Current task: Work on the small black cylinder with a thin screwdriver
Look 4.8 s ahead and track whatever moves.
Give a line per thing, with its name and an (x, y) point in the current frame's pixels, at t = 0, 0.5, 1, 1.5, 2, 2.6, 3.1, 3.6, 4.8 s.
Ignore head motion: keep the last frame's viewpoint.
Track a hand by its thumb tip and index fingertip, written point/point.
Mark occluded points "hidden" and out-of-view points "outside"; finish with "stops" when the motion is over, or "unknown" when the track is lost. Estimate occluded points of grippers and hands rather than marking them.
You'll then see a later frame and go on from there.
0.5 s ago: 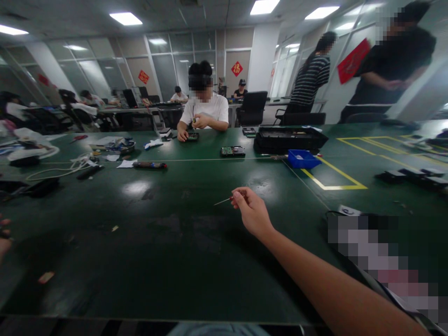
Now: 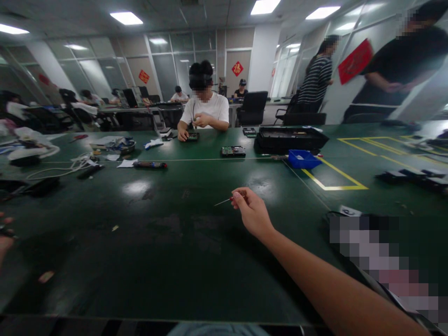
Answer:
small black cylinder with silver rim: hidden (64, 199) (182, 190) (217, 207) (213, 201) stops
thin red-handled screwdriver: (230, 199) (229, 200) (231, 197) (233, 211) (231, 197) (231, 199) (229, 201) (231, 196) (231, 201)
right hand: (235, 192)/(231, 195) (234, 193)/(231, 195) (236, 192)/(233, 193) (231, 195)/(236, 203) (237, 192)/(236, 191) (230, 197)/(239, 204) (230, 199)/(227, 202) (237, 191)/(235, 191) (234, 198)/(231, 197)

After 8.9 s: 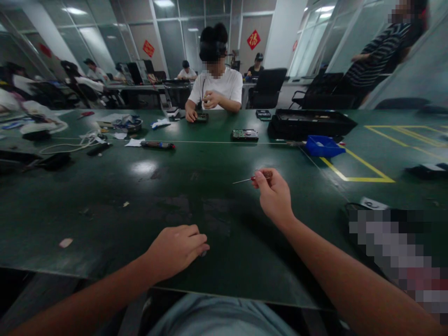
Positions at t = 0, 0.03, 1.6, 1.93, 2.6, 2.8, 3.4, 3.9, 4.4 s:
small black cylinder with silver rim: (203, 252) (202, 252) hidden hidden (75, 172) (129, 163) (223, 182) stops
thin red-handled screwdriver: (250, 179) (250, 179) (248, 184) (248, 184) (248, 184) (247, 182) (243, 190) (243, 185) (244, 181)
right hand: (258, 173)/(255, 176) (258, 173)/(255, 176) (254, 176)/(251, 180) (254, 176)/(250, 180) (252, 177)/(250, 181) (253, 176)/(250, 179) (246, 183)/(240, 185) (253, 179)/(248, 177) (251, 178)/(247, 177)

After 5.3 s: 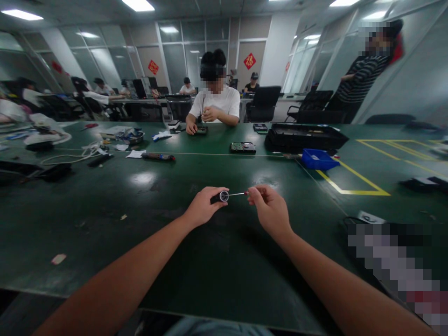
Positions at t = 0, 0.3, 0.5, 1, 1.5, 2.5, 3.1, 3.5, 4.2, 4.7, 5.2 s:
right hand: (250, 188)/(248, 193) (244, 194)/(247, 197) (246, 198)/(242, 195) (246, 196)/(242, 193) (256, 184)/(250, 189) (243, 193)/(249, 200) (248, 193)/(243, 197) (255, 185)/(250, 189) (244, 193)/(247, 198) (246, 195)/(240, 199) (247, 194)/(246, 187)

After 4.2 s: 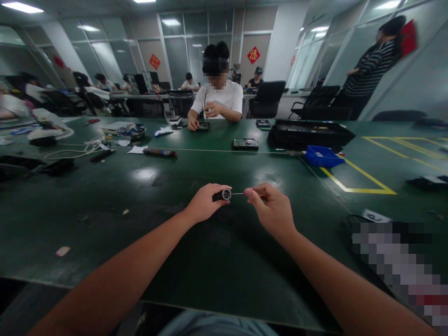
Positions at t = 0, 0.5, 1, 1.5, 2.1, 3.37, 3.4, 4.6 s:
right hand: (246, 190)/(249, 194) (248, 191)/(242, 195) (249, 191)/(248, 183) (250, 192)/(245, 190) (252, 185)/(248, 186) (247, 189)/(252, 195) (248, 189)/(251, 194) (260, 180)/(255, 185)

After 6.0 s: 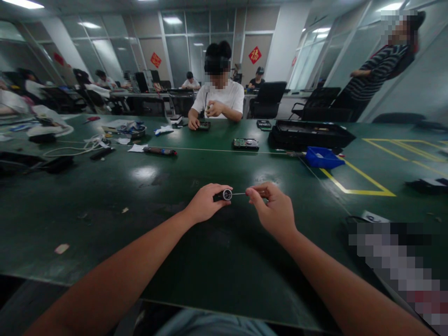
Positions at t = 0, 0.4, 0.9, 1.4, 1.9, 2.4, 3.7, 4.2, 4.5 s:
right hand: (248, 189)/(250, 193) (254, 188)/(249, 191) (260, 179)/(256, 186) (256, 183)/(252, 185) (244, 191)/(253, 200) (245, 195)/(243, 191) (261, 178)/(256, 186) (257, 181)/(253, 185) (249, 185)/(250, 190)

